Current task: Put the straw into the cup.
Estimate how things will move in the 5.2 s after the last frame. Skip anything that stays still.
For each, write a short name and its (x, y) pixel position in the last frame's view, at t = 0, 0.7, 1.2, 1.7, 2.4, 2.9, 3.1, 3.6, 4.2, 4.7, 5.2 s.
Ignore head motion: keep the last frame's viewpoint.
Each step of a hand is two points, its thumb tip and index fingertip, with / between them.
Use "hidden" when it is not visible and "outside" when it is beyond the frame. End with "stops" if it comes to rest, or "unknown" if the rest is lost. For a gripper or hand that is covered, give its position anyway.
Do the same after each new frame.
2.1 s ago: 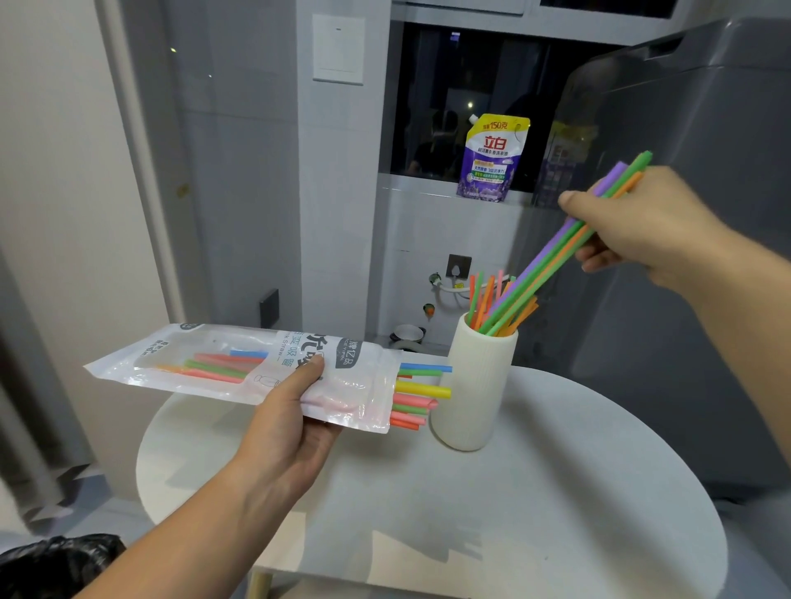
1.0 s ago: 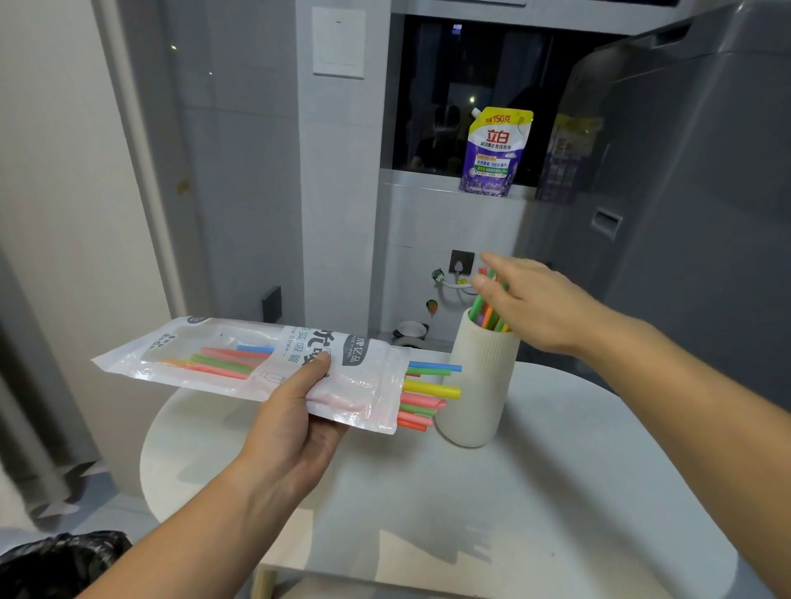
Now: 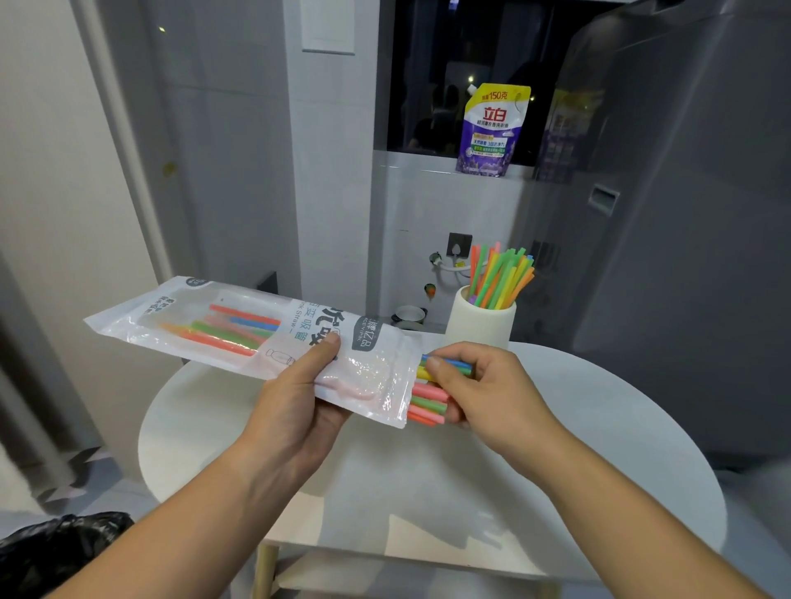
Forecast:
white plastic straw wrapper: (269, 341) (271, 348) (286, 348) (270, 351) (266, 351) (268, 350) (269, 351) (273, 349) (275, 349) (267, 345) (266, 339)
blue, yellow and red straw bunch: (352, 350) (421, 346) (437, 348) (528, 299) (666, 157) (554, 197) (531, 214) (495, 284) stops
pink and green straw bunch: (318, 366) (321, 368) (333, 372) (318, 365) (317, 368) (317, 370) (319, 370) (321, 370) (322, 371) (316, 367) (325, 365)
right hand: (429, 360)/(417, 365) (483, 322)/(469, 332) (456, 324)/(449, 338) (529, 269)/(515, 286) (636, 126)/(645, 163) (530, 167)/(545, 173) (506, 190)/(524, 195) (489, 202)/(520, 165) (474, 244)/(489, 211) (463, 306)/(467, 346) (439, 380)/(429, 382)

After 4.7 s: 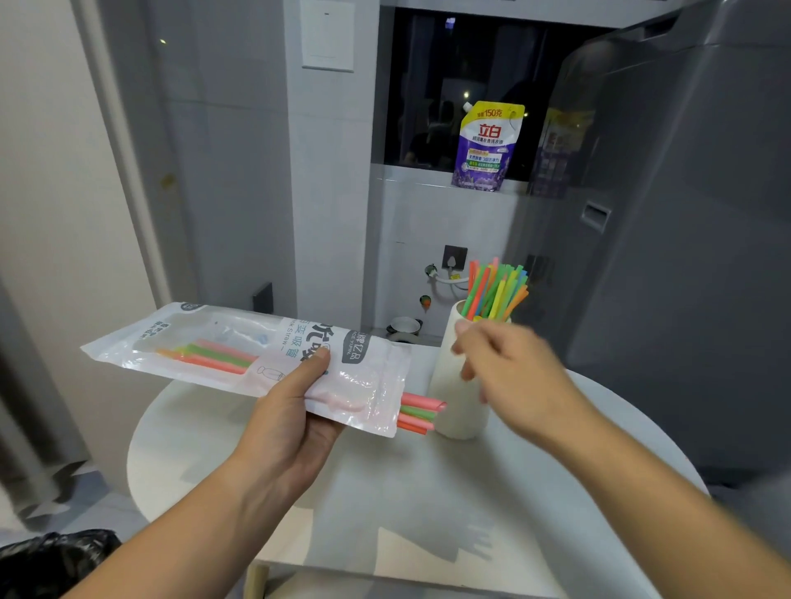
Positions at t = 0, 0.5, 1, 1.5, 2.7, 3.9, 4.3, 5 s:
white plastic straw wrapper: (262, 359) (262, 353) (257, 357) (265, 364) (275, 369) (261, 367) stops
pink and green straw bunch: (311, 382) (320, 380) (358, 380) (403, 370) (463, 338) (618, 176) (566, 186) (540, 187)
yellow, green and orange straw bunch: hidden hidden (290, 386) (297, 383) (313, 382) (296, 382) stops
right hand: (459, 322)/(462, 361) (434, 396)/(424, 397) (446, 387)/(440, 388) (480, 353)/(471, 350) (507, 308)/(479, 327) (637, 117)/(631, 155) (566, 122)/(569, 151) (537, 129)/(543, 150)

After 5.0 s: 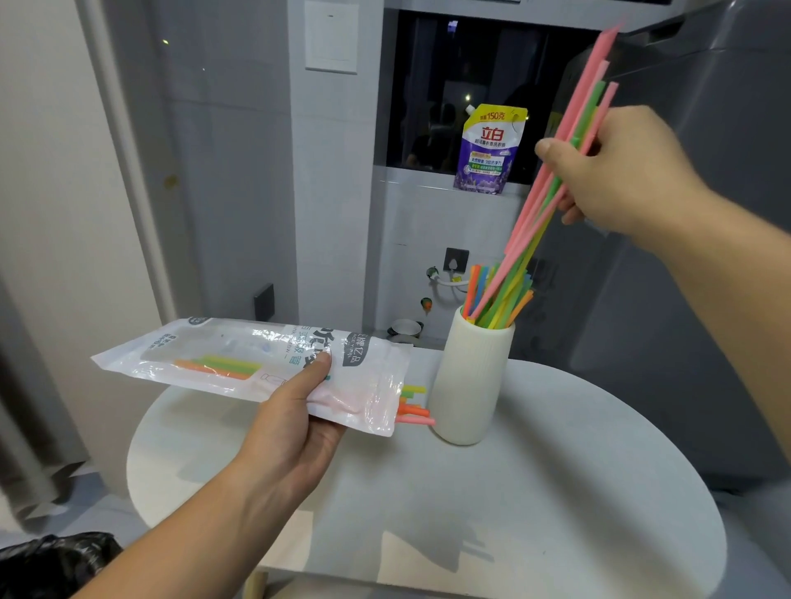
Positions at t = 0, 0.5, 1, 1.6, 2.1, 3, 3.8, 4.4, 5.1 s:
white plastic straw wrapper: (268, 367) (268, 367) (270, 368) (272, 366) (273, 367) (274, 365) (259, 300) (258, 351) (288, 370)
pink and green straw bunch: (546, 191) (527, 212) (505, 254) (499, 279) (494, 278) (485, 307) (492, 299) stops
yellow, green and orange straw bunch: (302, 387) (303, 387) (304, 387) (306, 387) (307, 388) (309, 387) (311, 364) (360, 380) (393, 379)
single pink straw: (305, 394) (306, 394) (308, 395) (309, 395) (310, 395) (312, 396) (309, 374) (360, 389) (395, 390)
left hand: (330, 352)/(332, 344) (328, 355)/(336, 341) (332, 348)/(331, 342) (329, 354)/(335, 346) (336, 350)/(335, 342) (336, 350)/(340, 345) (374, 368)/(370, 344) (335, 353)/(339, 345) (357, 363)/(362, 350)
right hand: (545, 133)/(550, 154) (517, 171)/(520, 180) (491, 224)/(499, 242) (475, 256)/(496, 270) (487, 223)/(494, 246) (464, 263)/(471, 248) (444, 408)/(396, 408) (442, 377)/(439, 393) (454, 368)/(447, 370)

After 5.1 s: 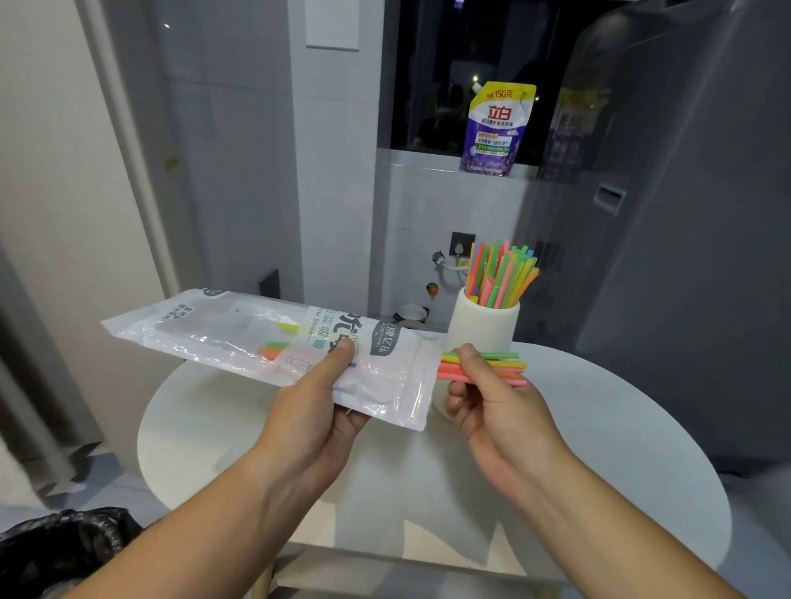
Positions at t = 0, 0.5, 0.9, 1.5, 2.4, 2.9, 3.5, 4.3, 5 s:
white plastic straw wrapper: (290, 350) (298, 354) (294, 351) (271, 349) (276, 350) (280, 347) stops
yellow, green and orange straw bunch: (395, 358) (432, 354) (466, 336) (574, 265) (625, 176) (604, 185) (595, 191) (609, 194) (616, 189)
single pink straw: (398, 369) (437, 365) (473, 347) (573, 278) (628, 186) (606, 196) (597, 201) (612, 198) (619, 198)
left hand: (359, 342)/(364, 330) (366, 344)/(369, 331) (357, 336)/(366, 325) (336, 332)/(342, 321) (343, 335)/(348, 325) (347, 336)/(354, 325) stops
right hand: (457, 347)/(450, 350) (471, 333)/(457, 340) (507, 307)/(494, 320) (604, 219)/(593, 241) (631, 121)/(638, 146) (604, 135)/(610, 161) (601, 142)/(606, 163) (623, 138)/(630, 158) (632, 135)/(635, 158)

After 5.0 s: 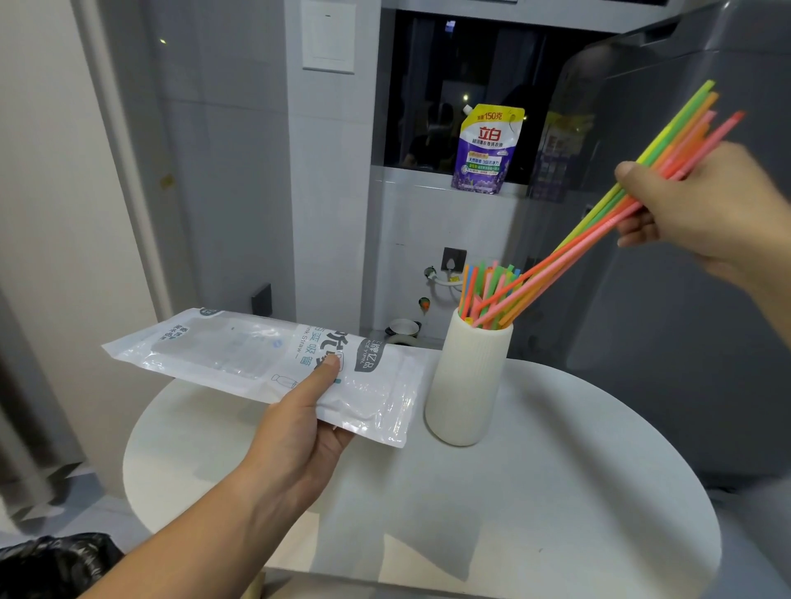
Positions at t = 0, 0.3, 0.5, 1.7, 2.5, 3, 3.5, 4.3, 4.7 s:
yellow, green and orange straw bunch: (602, 215) (592, 223) (579, 224) (588, 216) (568, 218) (524, 262) (511, 283) (499, 299) (499, 299)
single pink straw: (604, 224) (591, 232) (579, 238) (589, 221) (567, 235) (522, 301) (493, 352) (529, 348) (620, 214)
right hand: (616, 165)/(619, 186) (607, 176)/(610, 197) (587, 180)/(590, 207) (600, 158)/(599, 190) (573, 173)/(573, 197) (510, 242)/(515, 255) (492, 273)/(494, 278) (534, 240)/(534, 269) (706, 68)/(637, 146)

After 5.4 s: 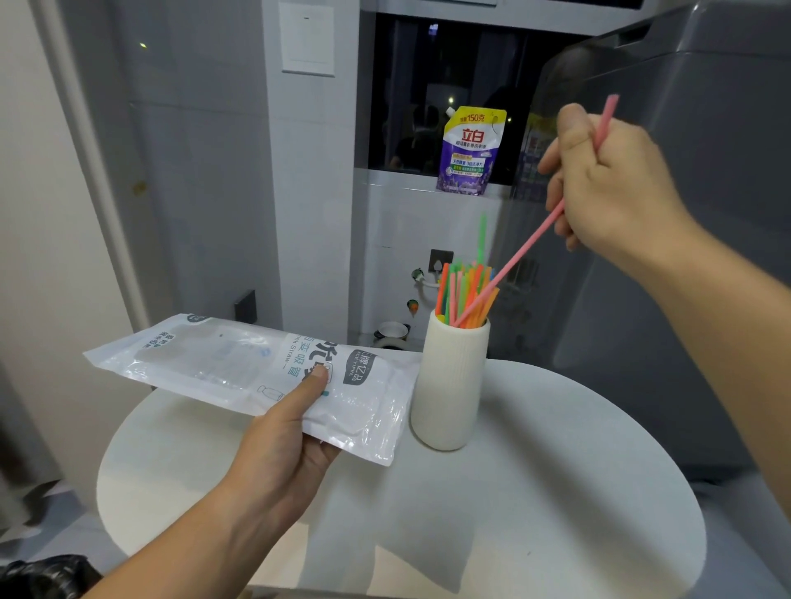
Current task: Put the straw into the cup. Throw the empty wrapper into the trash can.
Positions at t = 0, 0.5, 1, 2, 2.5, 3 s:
white plastic straw wrapper: (262, 378) (261, 377) (261, 376) (240, 356) outside outside
single pink straw: (541, 228) (498, 256) (474, 304) hidden hidden hidden
left hand: (332, 369)/(336, 353) (330, 368)/(336, 353) (328, 369)/(336, 355) (281, 346)/(296, 330) outside outside
right hand: (572, 102)/(546, 164) (494, 160)/(484, 212) (455, 230)/(480, 175) (429, 256)/(426, 271) outside outside

